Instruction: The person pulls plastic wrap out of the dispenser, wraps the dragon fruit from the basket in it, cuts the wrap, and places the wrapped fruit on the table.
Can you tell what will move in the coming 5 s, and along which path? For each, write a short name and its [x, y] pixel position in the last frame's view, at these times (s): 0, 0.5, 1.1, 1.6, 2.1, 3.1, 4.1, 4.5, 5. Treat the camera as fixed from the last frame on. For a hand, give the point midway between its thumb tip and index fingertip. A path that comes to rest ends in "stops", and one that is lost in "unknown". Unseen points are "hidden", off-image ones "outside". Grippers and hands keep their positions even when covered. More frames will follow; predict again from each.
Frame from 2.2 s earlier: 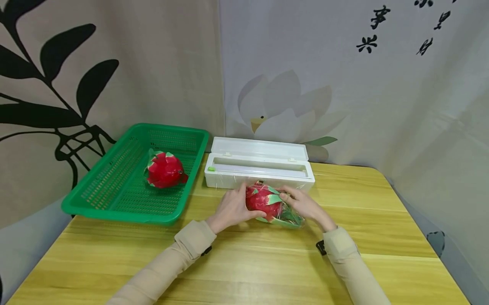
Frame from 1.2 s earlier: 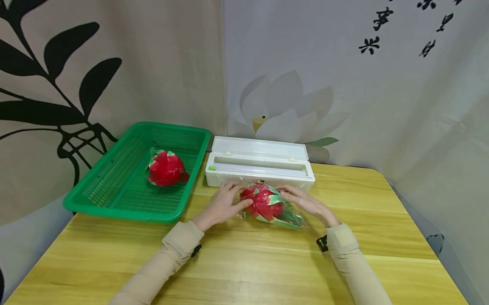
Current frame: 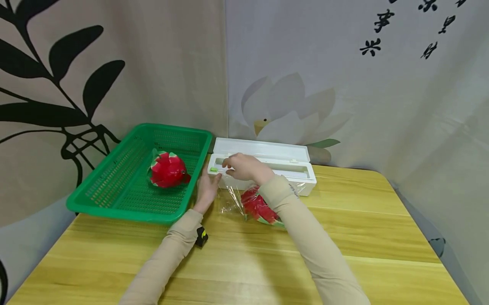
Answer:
small green cutter slider: [214, 169] [213, 170] hidden hidden hidden hidden [312, 178] stops
crinkled piece of clear plastic wrap: [249, 202] [249, 202] [249, 202] [249, 202] [249, 202] [249, 202] [249, 202] [265, 202] [266, 202]
left hand: [210, 168] [207, 169] [210, 170] [211, 168] [211, 168] [211, 168] [211, 168] [216, 169] [220, 176]
right hand: [221, 170] [208, 175] [210, 171] [215, 168] [226, 165] [277, 172] [310, 177] [297, 181] [296, 182]

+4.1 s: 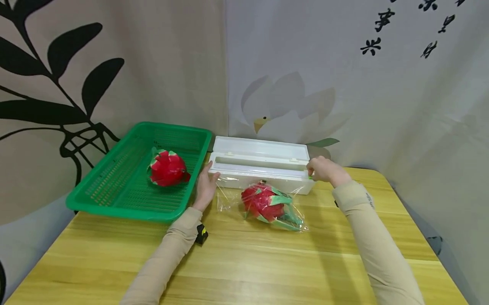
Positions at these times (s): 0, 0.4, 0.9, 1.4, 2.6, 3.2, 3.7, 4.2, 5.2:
crinkled piece of clear plastic wrap: [264, 202] [264, 201] [265, 201] [266, 201] [271, 205] [271, 206] [271, 209] stops
left hand: [211, 167] [215, 168] [220, 175] [229, 184] [241, 203] [241, 203] [240, 202] [241, 202] [239, 208]
right hand: [310, 177] [296, 180] [296, 181] [294, 191] [288, 209] [286, 209] [287, 206] [285, 204] [282, 212]

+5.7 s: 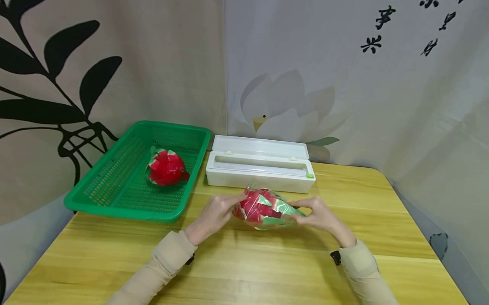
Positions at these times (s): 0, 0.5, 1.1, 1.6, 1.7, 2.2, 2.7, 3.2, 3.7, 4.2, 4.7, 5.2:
red dragon fruit with long green leaves: [264, 209] [265, 207] [267, 213] [266, 214] [266, 214] [262, 214] [261, 212] [260, 212] [286, 212] [324, 209] [349, 202] [363, 200]
crinkled piece of clear plastic wrap: [267, 209] [268, 208] [270, 213] [269, 214] [268, 214] [262, 214] [261, 212] [260, 212] [286, 212] [324, 209] [349, 202] [363, 200]
left hand: [237, 201] [244, 200] [247, 207] [247, 208] [247, 208] [246, 209] [240, 199] [193, 182] [190, 182] stops
right hand: [285, 211] [286, 200] [282, 203] [271, 212] [269, 213] [256, 213] [251, 212] [255, 210] [281, 210] [318, 207] [346, 201] [359, 199]

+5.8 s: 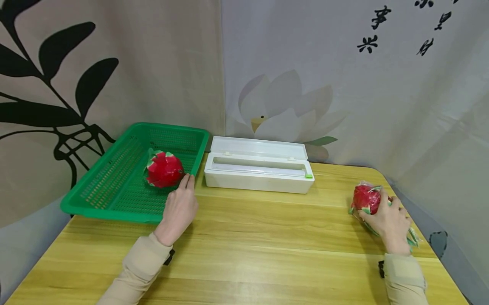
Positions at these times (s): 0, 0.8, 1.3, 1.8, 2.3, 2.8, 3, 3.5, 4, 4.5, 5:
red dragon fruit with long green leaves: [369, 201] [367, 198] [385, 211] stops
crinkled piece of clear plastic wrap: [369, 201] [367, 198] [391, 217] stops
smooth sheet of clear plastic wrap: hidden hidden [259, 170] [260, 170] [260, 170] [259, 168] [260, 167] [259, 163] [259, 162] [260, 158] [261, 154]
left hand: [186, 183] [196, 177] [219, 161] [214, 169] [218, 167] [218, 165] [220, 161] [218, 152] [216, 146] [215, 140] [214, 135]
right hand: [366, 200] [362, 186] [311, 167] [291, 177] [291, 171] [291, 169] [292, 167] [294, 159] [294, 153] [298, 148] [301, 143]

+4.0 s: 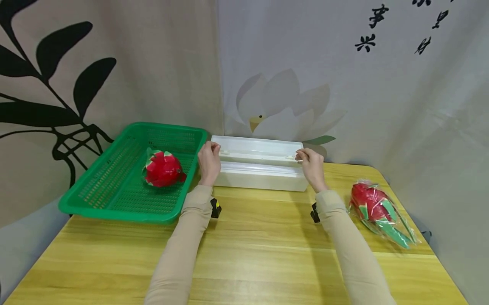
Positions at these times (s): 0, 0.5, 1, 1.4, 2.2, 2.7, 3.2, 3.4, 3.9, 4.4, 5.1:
smooth sheet of clear plastic wrap: [258, 161] [259, 157] [259, 154] [260, 151] [260, 145] [260, 142] [261, 139] [261, 137] [261, 133] [261, 129] [261, 123]
left hand: [214, 146] [213, 139] [213, 134] [213, 130] [210, 119] [210, 112] [208, 105] [208, 101] [206, 93] [203, 85] [201, 72]
right hand: [293, 152] [297, 147] [299, 142] [303, 138] [307, 126] [310, 119] [312, 111] [314, 108] [316, 100] [321, 91] [328, 80]

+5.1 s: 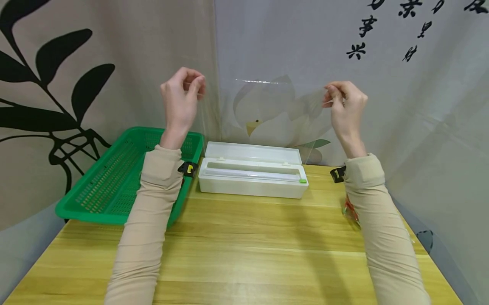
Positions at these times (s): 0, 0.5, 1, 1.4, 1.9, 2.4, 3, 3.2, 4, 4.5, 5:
smooth sheet of clear plastic wrap: [259, 126] [259, 123] [260, 117] [260, 122] [263, 136] [263, 160] [260, 202] [258, 213] [252, 236] [251, 239] [250, 241]
left hand: [200, 77] [198, 69] [195, 61] [191, 72] [182, 103] [173, 152] [163, 225] [164, 245] [175, 291] [178, 301] outside
right hand: [322, 85] [327, 77] [331, 69] [338, 79] [350, 106] [358, 153] [353, 227] [348, 246] [318, 295] [311, 301] outside

